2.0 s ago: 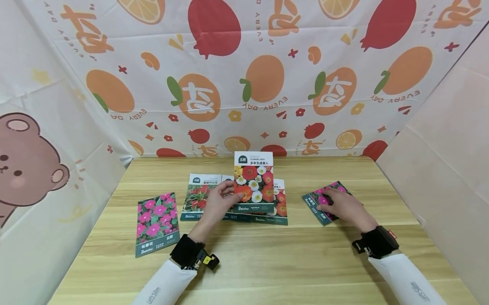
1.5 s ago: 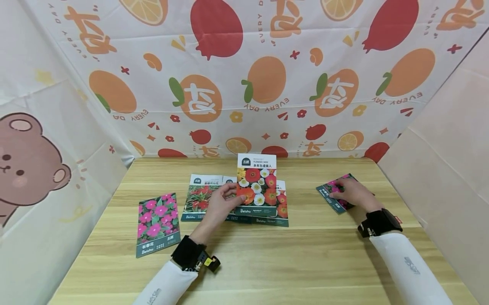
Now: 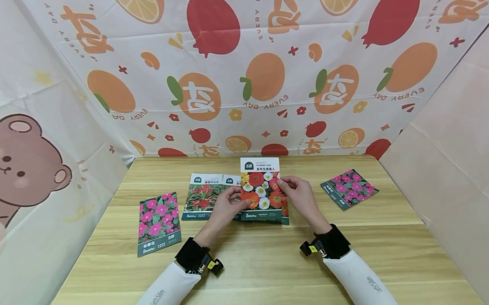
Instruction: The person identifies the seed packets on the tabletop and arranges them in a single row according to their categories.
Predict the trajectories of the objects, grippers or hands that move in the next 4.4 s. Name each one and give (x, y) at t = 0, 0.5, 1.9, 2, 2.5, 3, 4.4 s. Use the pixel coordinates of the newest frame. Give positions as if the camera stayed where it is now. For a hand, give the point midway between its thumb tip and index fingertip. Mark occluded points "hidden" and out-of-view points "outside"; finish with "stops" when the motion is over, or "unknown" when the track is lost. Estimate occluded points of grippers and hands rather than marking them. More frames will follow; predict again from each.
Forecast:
red and white poppy seed packet: (261, 189) (279, 184) (306, 201) stops
pink periwinkle seed packet: (349, 189) (349, 189) (349, 189) (349, 189) (349, 188) (349, 188) (320, 182)
left hand: (245, 198) (243, 196) (242, 196) (242, 196) (240, 193) (241, 194) (282, 189)
right hand: (276, 182) (297, 178) (321, 197) (323, 199) (353, 183) (361, 188) (334, 158)

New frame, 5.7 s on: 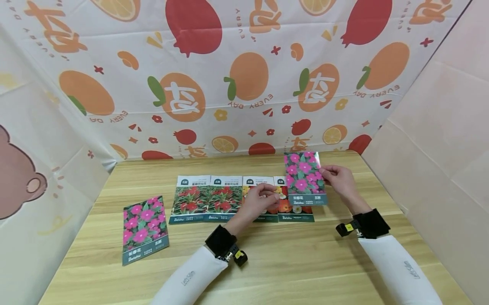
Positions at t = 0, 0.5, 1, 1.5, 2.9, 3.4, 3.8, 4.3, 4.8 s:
pink periwinkle seed packet: (305, 178) (326, 190) (326, 195) stops
pink periwinkle seed packet: (145, 229) (145, 229) (145, 229) (145, 229) (148, 226) (147, 225) (140, 227) (172, 212) (218, 203)
left hand: (275, 194) (232, 187) (190, 185) (163, 188) (131, 210) (126, 208) (122, 205) (157, 188) (205, 178)
right hand: (322, 170) (343, 185) (342, 189) (346, 189) (348, 184) (346, 181) (342, 177) (316, 173) (280, 181)

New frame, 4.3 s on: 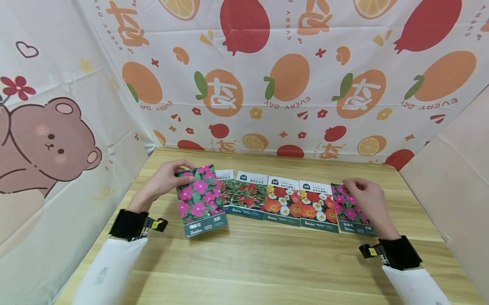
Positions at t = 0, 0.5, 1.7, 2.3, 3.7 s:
pink periwinkle seed packet: (201, 200) (244, 198) (272, 206) (305, 199) (392, 206)
left hand: (189, 176) (234, 173) (262, 181) (247, 176) (225, 182)
right hand: (346, 183) (306, 185) (284, 191) (322, 186) (413, 198)

